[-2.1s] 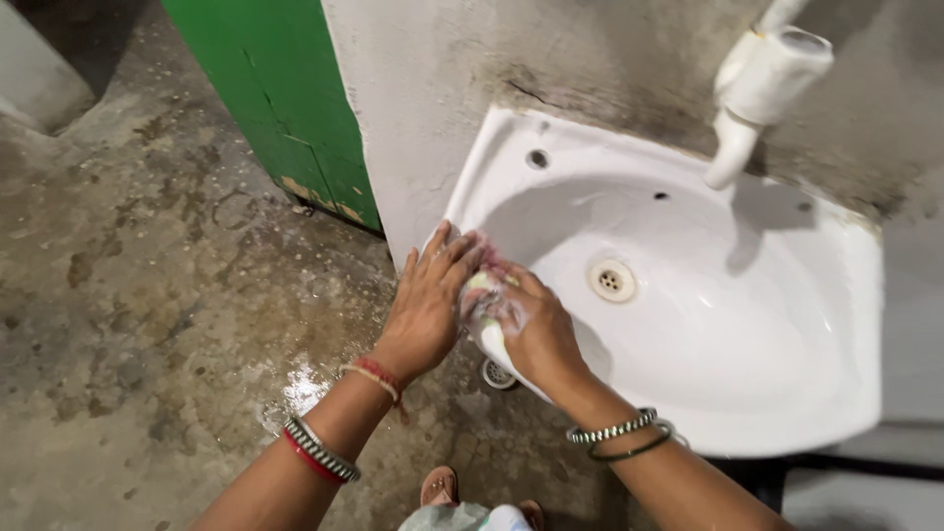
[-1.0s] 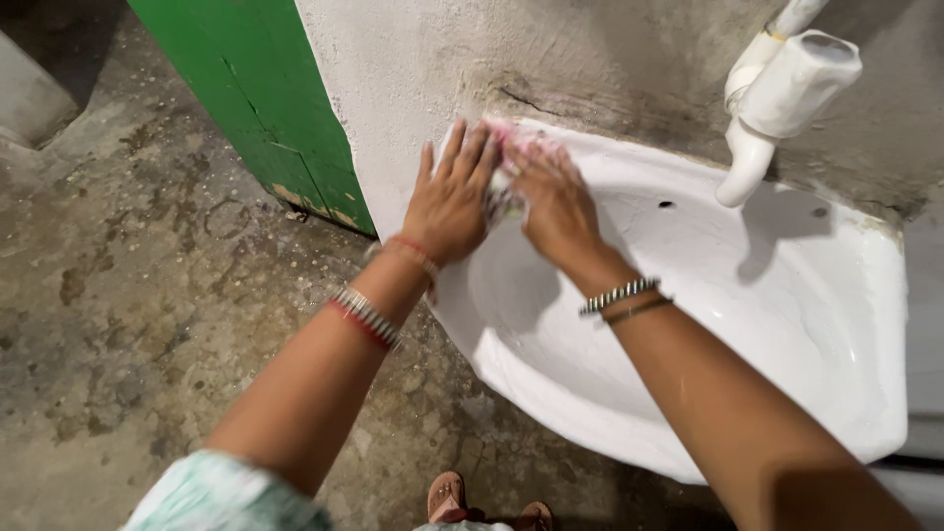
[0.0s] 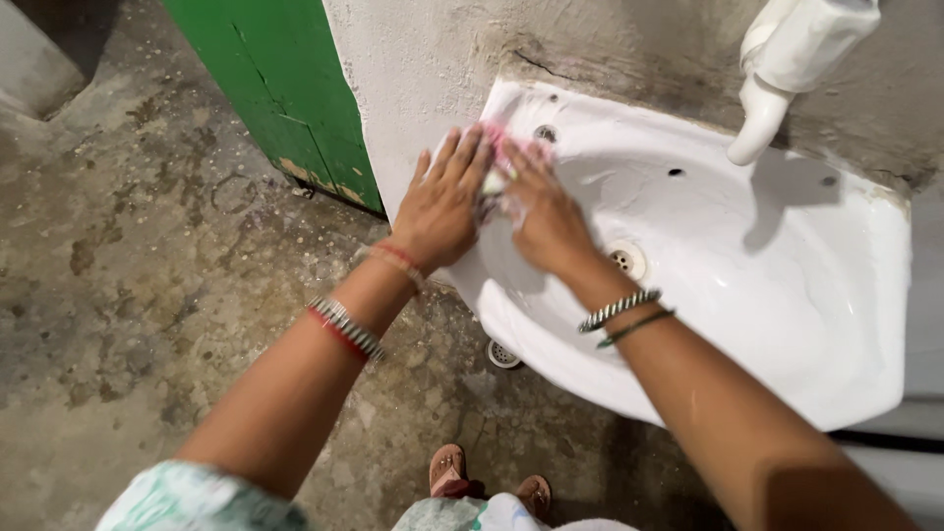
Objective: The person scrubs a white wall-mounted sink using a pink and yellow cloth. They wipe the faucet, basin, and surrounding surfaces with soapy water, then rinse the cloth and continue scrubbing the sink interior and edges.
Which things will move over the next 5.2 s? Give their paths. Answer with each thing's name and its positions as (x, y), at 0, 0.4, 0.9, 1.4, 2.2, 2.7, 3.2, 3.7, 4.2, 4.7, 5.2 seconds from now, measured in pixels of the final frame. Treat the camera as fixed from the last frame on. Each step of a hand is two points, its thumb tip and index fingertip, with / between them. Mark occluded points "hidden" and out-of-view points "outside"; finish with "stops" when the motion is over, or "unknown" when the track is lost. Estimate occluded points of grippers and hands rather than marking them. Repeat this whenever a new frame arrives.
pink and yellow cloth: (496, 171) (529, 312) (579, 325) (608, 353) (592, 365) (541, 278) (564, 320) (561, 329) (579, 280) (613, 360) (632, 381)
left hand: (489, 192)/(487, 137) (539, 323)/(526, 278) (587, 333)/(559, 335) (592, 365)/(594, 363) (555, 366)/(546, 344) (524, 281)/(519, 263) (542, 327)/(529, 307) (544, 324)/(533, 310) (567, 309)/(563, 302) (602, 355)/(594, 345) (637, 363)/(610, 364)
right hand: (515, 206)/(490, 163) (539, 325)/(527, 301) (585, 323)/(576, 323) (614, 360)/(598, 344) (594, 365)/(572, 334) (536, 294)/(527, 255) (571, 335)/(555, 306) (577, 338)/(572, 313) (583, 311)/(586, 285) (642, 359)/(638, 350) (674, 380)/(664, 363)

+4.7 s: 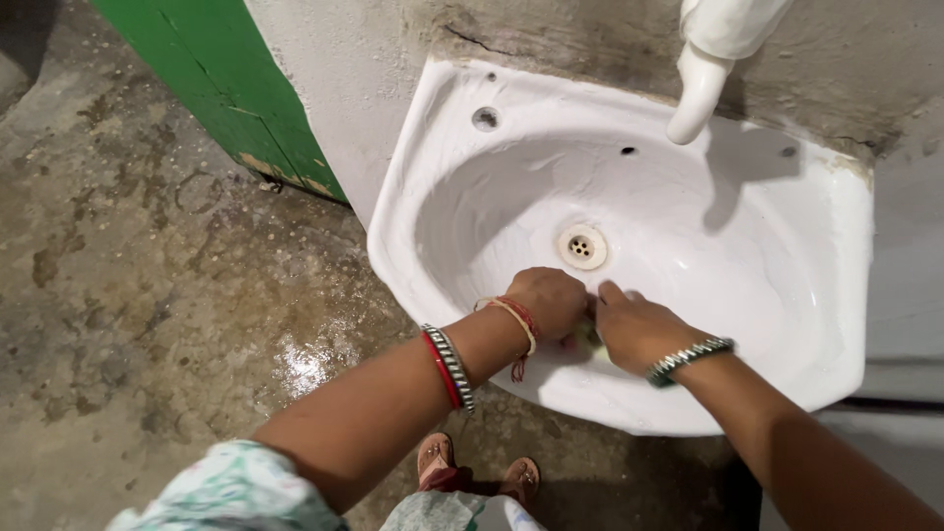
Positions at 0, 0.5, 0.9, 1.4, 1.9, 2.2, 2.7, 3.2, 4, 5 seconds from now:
pink and yellow cloth: (588, 333) (609, 353) (672, 283) (785, 349) (790, 216) (874, 345) (876, 175) (867, 271) (852, 272) (843, 198)
left hand: (576, 329)/(570, 318) (613, 334)/(587, 337) (665, 328)/(659, 319) (758, 358)/(780, 296) (786, 234)/(803, 191) (851, 338)/(891, 307) (868, 229)/(866, 204) (842, 323)/(846, 306) (835, 328)/(874, 300) (842, 249)/(870, 205)
right hand: (618, 331)/(615, 320) (650, 350)/(641, 333) (688, 305)/(688, 294) (822, 359)/(791, 329) (819, 241)/(815, 195) (869, 360)/(896, 323) (869, 225)/(912, 173) (846, 329)/(896, 289) (819, 326)/(883, 291) (831, 268)/(895, 220)

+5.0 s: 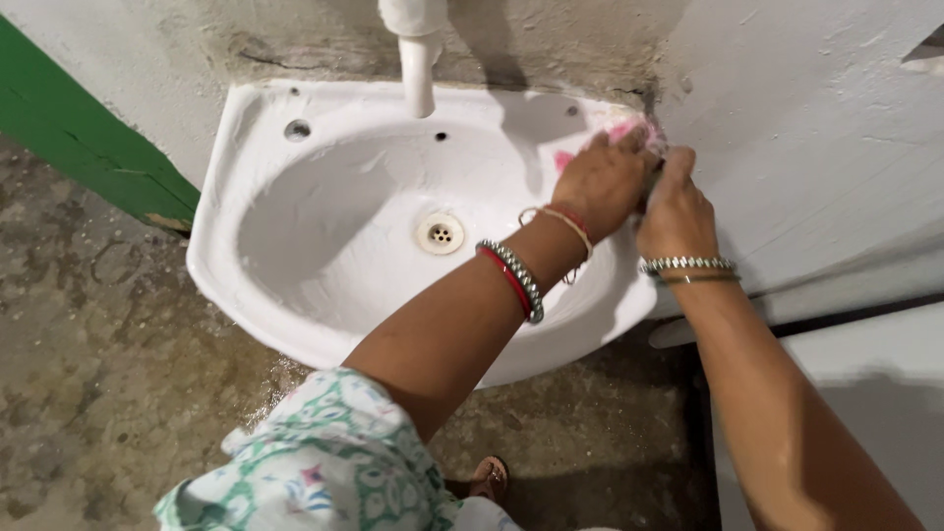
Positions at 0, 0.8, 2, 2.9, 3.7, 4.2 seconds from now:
pink and yellow cloth: (631, 150) (511, 325) (377, 317) (264, 213) (271, 244) (266, 237)
left hand: (640, 196)/(655, 153) (485, 346)/(490, 298) (349, 313)/(380, 269) (299, 214)/(285, 169) (312, 267)/(298, 212) (314, 256)/(312, 207)
right hand: (639, 214)/(674, 162) (520, 354)/(525, 291) (374, 354)/(395, 282) (272, 250)/(277, 197) (334, 282)/(330, 231) (331, 276)/(333, 226)

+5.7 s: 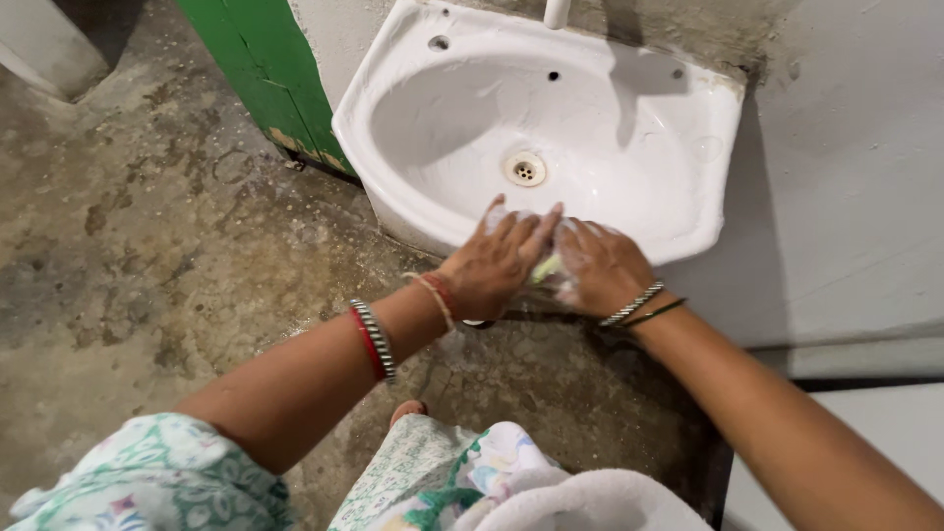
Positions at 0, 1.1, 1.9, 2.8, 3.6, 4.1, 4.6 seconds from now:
pink and yellow cloth: (547, 265) (459, 203) (510, 242) (679, 233) (470, 192) (508, 227) (643, 259)
left hand: (530, 276)/(558, 209) (451, 209)/(469, 168) (489, 269)/(501, 195) (658, 240)/(648, 208) (457, 202)/(486, 154) (502, 227)/(504, 179) (626, 253)/(622, 212)
right hand: (566, 288)/(569, 235) (464, 234)/(483, 179) (526, 264)/(525, 203) (668, 263)/(663, 194) (470, 227)/(493, 165) (511, 254)/(520, 191) (642, 287)/(629, 210)

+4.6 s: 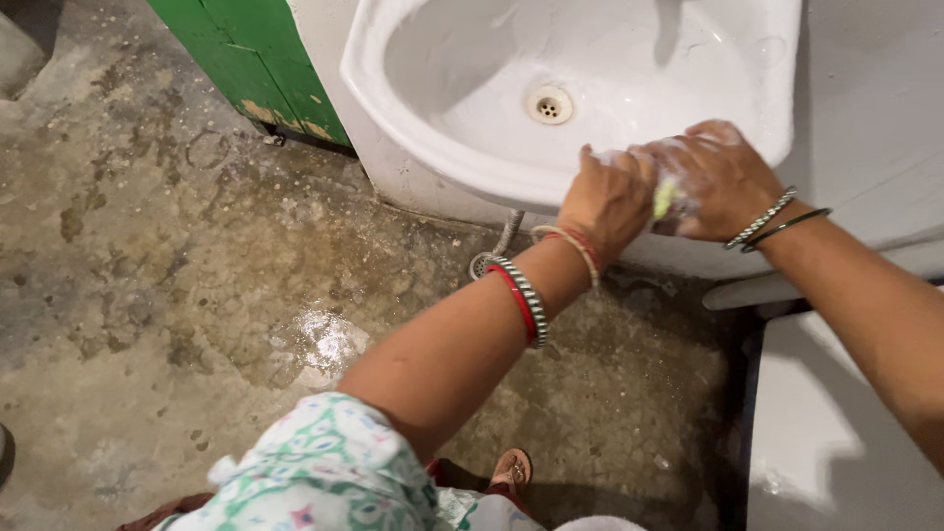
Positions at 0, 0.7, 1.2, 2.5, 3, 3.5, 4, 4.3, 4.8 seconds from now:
pink and yellow cloth: (664, 199) (723, 184) (605, 188) (431, 39) outside outside outside outside outside
left hand: (647, 195)/(637, 152) (714, 220)/(691, 143) (585, 195)/(596, 140) (430, 66)/(417, 2) outside outside outside outside outside
right hand: (662, 229)/(643, 149) (700, 213)/(705, 135) (595, 224)/(614, 142) (450, 89)/(427, 12) (472, 22)/outside outside outside outside outside

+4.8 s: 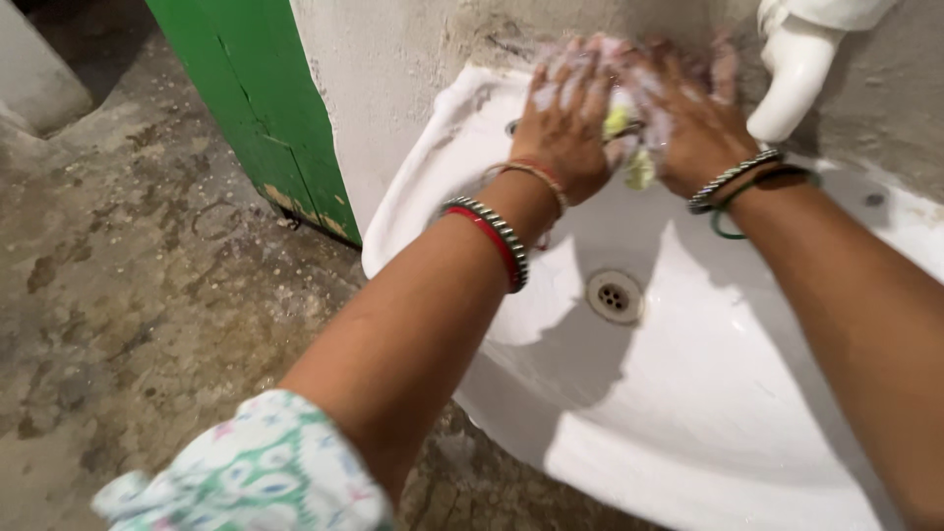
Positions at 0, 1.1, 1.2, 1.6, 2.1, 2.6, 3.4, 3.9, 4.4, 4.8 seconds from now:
pink and yellow cloth: (624, 121) (891, 251) (887, 283) outside (939, 193) outside (935, 260) (910, 398) (834, 409) (848, 403)
left hand: (630, 138)/(608, 60) (891, 281)/(898, 214) (892, 315)/(901, 248) (920, 376)/outside (918, 234)/outside (892, 356)/outside (912, 299)/outside (903, 464)/(940, 385) (874, 528)/(861, 484) (816, 420)/(814, 377)
right hand: (652, 134)/(621, 63) (901, 296)/(919, 209) (903, 338)/(922, 251) (923, 392)/outside (880, 269)/(879, 255) (885, 365)/(897, 338) (864, 309)/(931, 238) (820, 432)/(871, 376) (780, 475)/(786, 437) (857, 410)/(868, 378)

